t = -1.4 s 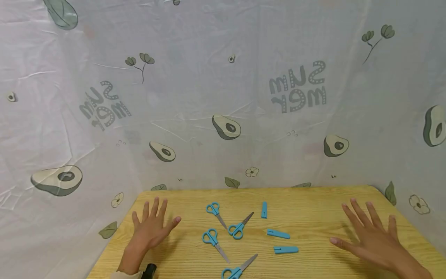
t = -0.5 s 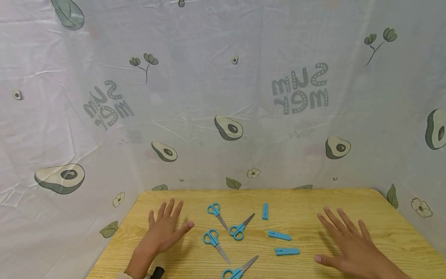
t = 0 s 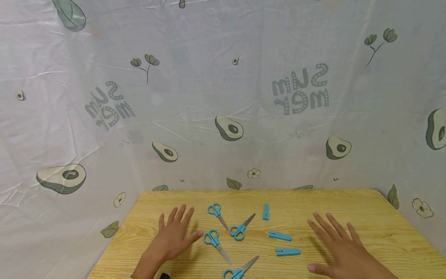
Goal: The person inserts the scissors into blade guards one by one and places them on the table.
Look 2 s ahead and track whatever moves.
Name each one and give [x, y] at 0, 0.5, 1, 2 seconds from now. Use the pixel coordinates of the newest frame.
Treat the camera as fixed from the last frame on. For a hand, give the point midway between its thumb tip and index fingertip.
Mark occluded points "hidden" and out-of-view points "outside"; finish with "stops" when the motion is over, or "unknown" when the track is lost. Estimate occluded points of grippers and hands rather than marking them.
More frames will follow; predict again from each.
left hand: [202, 219] [210, 225] [219, 235] [232, 260]
right hand: [311, 239] [304, 247] [299, 258] [285, 274]

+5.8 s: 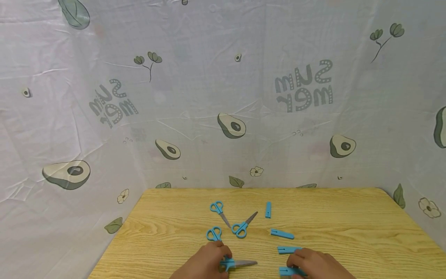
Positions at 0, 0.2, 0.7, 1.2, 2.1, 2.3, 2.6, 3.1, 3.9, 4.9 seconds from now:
blue-handled scissors: [232, 264] [230, 256] [226, 243] [230, 231] [229, 219] [230, 216] [233, 218] [235, 221] [232, 217] [240, 215]
blue blade guard: hidden [294, 266] [298, 253] [301, 241] [294, 225] [292, 223] [292, 223] [290, 224] [286, 220] [282, 219]
left hand: [234, 268] [231, 262] [227, 248] [231, 234] [232, 221] [233, 217] [236, 217] [237, 219] [235, 215] [243, 212]

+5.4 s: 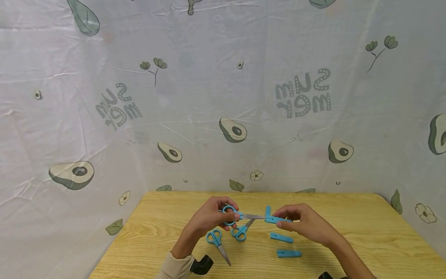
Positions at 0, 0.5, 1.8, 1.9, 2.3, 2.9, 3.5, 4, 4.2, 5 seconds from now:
blue-handled scissors: [240, 216] [242, 217] [247, 218] [247, 218] [247, 218] [248, 219] [250, 220] stops
blue blade guard: [279, 221] [278, 220] [276, 220] [276, 220] [275, 221] [274, 221] [271, 222] stops
left hand: [243, 213] [245, 214] [249, 215] [249, 215] [248, 216] [250, 217] [251, 218] [252, 220] stops
right hand: [279, 220] [277, 219] [276, 220] [275, 220] [275, 221] [273, 221] [271, 222] stops

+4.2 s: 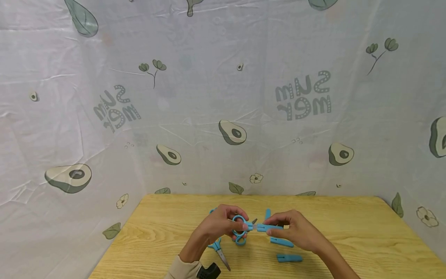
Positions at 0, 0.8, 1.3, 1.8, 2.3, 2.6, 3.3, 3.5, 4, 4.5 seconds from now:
blue-handled scissors: [250, 226] [252, 226] [251, 227] [251, 228] [252, 234] [251, 239] [249, 251] [251, 256] [254, 266] [255, 272]
blue blade guard: [270, 229] [270, 228] [267, 228] [265, 229] [266, 236] [267, 241] [265, 253] [266, 257] [268, 268] [269, 274]
left hand: [252, 224] [255, 223] [255, 223] [254, 225] [253, 231] [254, 237] [251, 250] [251, 254] [252, 265] [253, 271]
right hand: [269, 228] [269, 227] [265, 227] [264, 229] [264, 235] [265, 241] [271, 254] [273, 258] [276, 269] [277, 275]

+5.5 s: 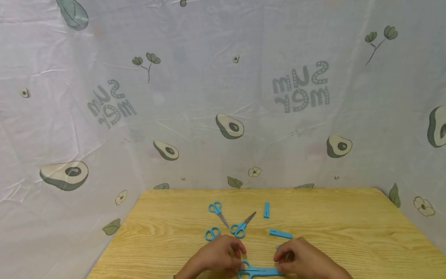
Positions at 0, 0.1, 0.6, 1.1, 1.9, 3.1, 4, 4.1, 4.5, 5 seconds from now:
left hand: [249, 262] [247, 259] [235, 249] [217, 243] [212, 237] [211, 226] [219, 228] [220, 229] [224, 235] [225, 239]
right hand: [281, 267] [283, 265] [299, 256] [307, 254] [312, 252] [312, 240] [300, 240] [299, 242] [295, 248] [290, 251]

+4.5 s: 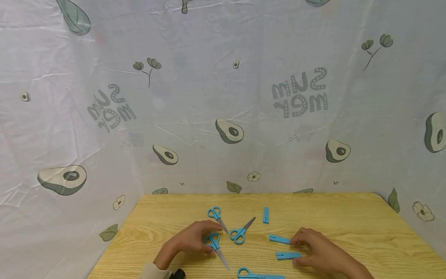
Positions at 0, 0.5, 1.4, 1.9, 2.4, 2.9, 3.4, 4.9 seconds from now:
blue-handled scissors: [216, 248] [217, 248] [217, 251] [215, 249] [214, 243] [215, 240] [213, 233] [220, 217]
blue blade guard: [289, 256] [288, 255] [289, 257] [290, 253] [291, 250] [294, 246] [294, 241] [286, 226]
left hand: [223, 240] [224, 244] [222, 250] [220, 250] [218, 245] [219, 240] [218, 233] [225, 216]
right hand: [295, 254] [290, 257] [292, 261] [292, 256] [293, 253] [295, 249] [295, 240] [286, 225]

